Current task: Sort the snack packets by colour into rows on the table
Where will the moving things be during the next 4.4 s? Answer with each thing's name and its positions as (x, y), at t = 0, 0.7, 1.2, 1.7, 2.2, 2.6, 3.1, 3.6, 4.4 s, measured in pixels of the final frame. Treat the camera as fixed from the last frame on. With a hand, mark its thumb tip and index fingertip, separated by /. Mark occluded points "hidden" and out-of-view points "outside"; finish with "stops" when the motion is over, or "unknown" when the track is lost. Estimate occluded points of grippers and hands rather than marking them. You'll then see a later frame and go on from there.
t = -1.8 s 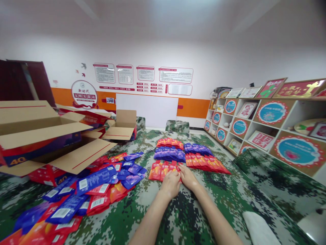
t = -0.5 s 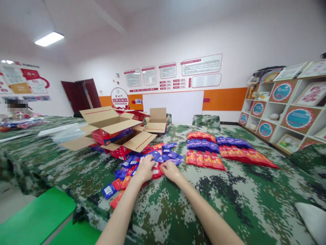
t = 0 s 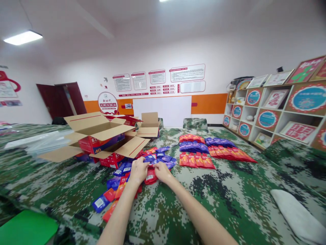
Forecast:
red snack packet: (150, 167) (169, 159) (186, 164) (182, 158) stops
left hand: (147, 165)/(150, 164) (165, 158)/(163, 156) (187, 174)/(182, 160) (185, 166)/(179, 154) (174, 164)/(175, 162) (180, 164)/(181, 156) (181, 164)/(183, 158) (180, 165)/(183, 156) (155, 162)/(156, 153)
right hand: (157, 168)/(152, 167) (176, 161)/(175, 161) (194, 161)/(193, 158) (187, 151)/(184, 148) (184, 151)/(181, 149) (184, 151)/(181, 151) (183, 158)/(179, 154) (183, 158)/(180, 154) (173, 162)/(169, 154)

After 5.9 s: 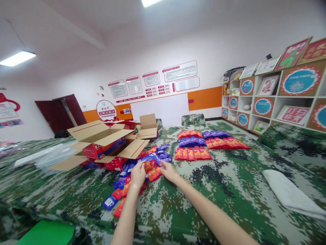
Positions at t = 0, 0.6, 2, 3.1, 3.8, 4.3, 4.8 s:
red snack packet: (150, 165) (164, 166) (185, 153) (180, 154) hidden hidden hidden
red snack packet: hidden hidden (162, 169) (162, 169) (165, 167) (167, 165) (167, 163)
left hand: (145, 164)/(147, 162) (164, 172)/(158, 164) (184, 158)/(184, 151) (179, 160)/(178, 151) (164, 169)/(163, 166) (165, 167)/(164, 167) (162, 162)/(164, 163)
right hand: (161, 169)/(159, 163) (170, 158)/(170, 162) (186, 147)/(185, 146) (182, 150)/(180, 145) (172, 164)/(170, 163) stops

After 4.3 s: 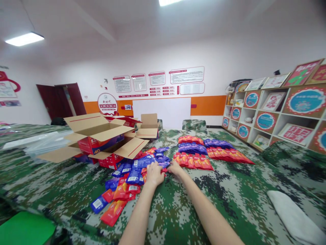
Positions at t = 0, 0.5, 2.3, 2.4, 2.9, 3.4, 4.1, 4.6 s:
red snack packet: (165, 170) (164, 168) (195, 168) (196, 165) (192, 162) (191, 163) (190, 162) hidden
left hand: (163, 173)/(162, 172) (161, 167)/(162, 168) (194, 175)/(194, 170) (195, 171)/(194, 167) (192, 165)/(191, 162) (191, 164)/(193, 161) (189, 165)/(191, 161) (163, 179)/(160, 169)
right hand: (168, 171)/(166, 167) (170, 169)/(167, 166) (199, 159)/(197, 159) (199, 157)/(197, 156) (195, 155)/(195, 157) (194, 157)/(191, 152) (192, 157)/(189, 154) (172, 171)/(167, 168)

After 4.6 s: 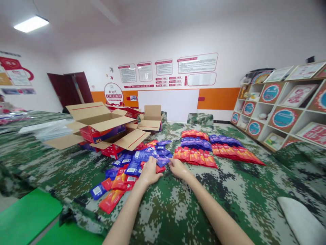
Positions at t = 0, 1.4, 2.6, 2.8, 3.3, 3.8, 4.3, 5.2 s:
red snack packet: (160, 169) (177, 171) (209, 160) (208, 160) (207, 160) (204, 160) hidden hidden
left hand: (163, 173)/(160, 163) (176, 180)/(175, 165) (205, 163)/(207, 160) (204, 162)/(206, 161) (206, 163)/(208, 161) (203, 165)/(205, 163) (177, 165)/(178, 153) (153, 177)/(154, 175)
right hand: (172, 166)/(168, 163) (182, 164)/(181, 163) (211, 154)/(208, 152) (210, 154)/(206, 151) (207, 154)/(204, 150) (205, 157)/(202, 153) (185, 155)/(181, 148) (159, 178)/(155, 168)

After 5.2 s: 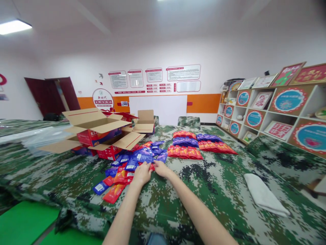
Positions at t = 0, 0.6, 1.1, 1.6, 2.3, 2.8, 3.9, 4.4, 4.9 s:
red snack packet: (152, 167) (149, 166) (160, 157) (180, 153) (181, 152) (180, 153) hidden hidden hidden
left hand: (150, 169)/(151, 168) (148, 170)/(149, 165) (162, 162)/(163, 158) (180, 157)/(181, 154) (178, 152)/(180, 150) (178, 153)/(181, 152) (149, 154)/(151, 147) (135, 167)/(136, 160) (138, 169)/(140, 166)
right hand: (155, 170)/(151, 163) (149, 165)/(152, 163) (164, 158)/(162, 153) (183, 151)/(181, 150) (183, 146)/(183, 148) (179, 149)/(179, 146) (177, 146)/(175, 139) (142, 173)/(145, 167) (147, 168)/(147, 169)

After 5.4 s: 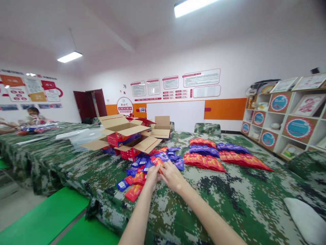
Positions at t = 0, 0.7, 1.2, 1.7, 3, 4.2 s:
red snack packet: (158, 164) (182, 177) (207, 177) (209, 161) (206, 162) hidden
left hand: (160, 163)/(162, 166) (186, 183)/(182, 168) (208, 187)/(209, 176) (209, 165)/(208, 158) (205, 163)/(208, 162) (140, 169)/(138, 166)
right hand: (162, 173)/(161, 170) (183, 162)/(185, 166) (210, 165)/(212, 168) unknown

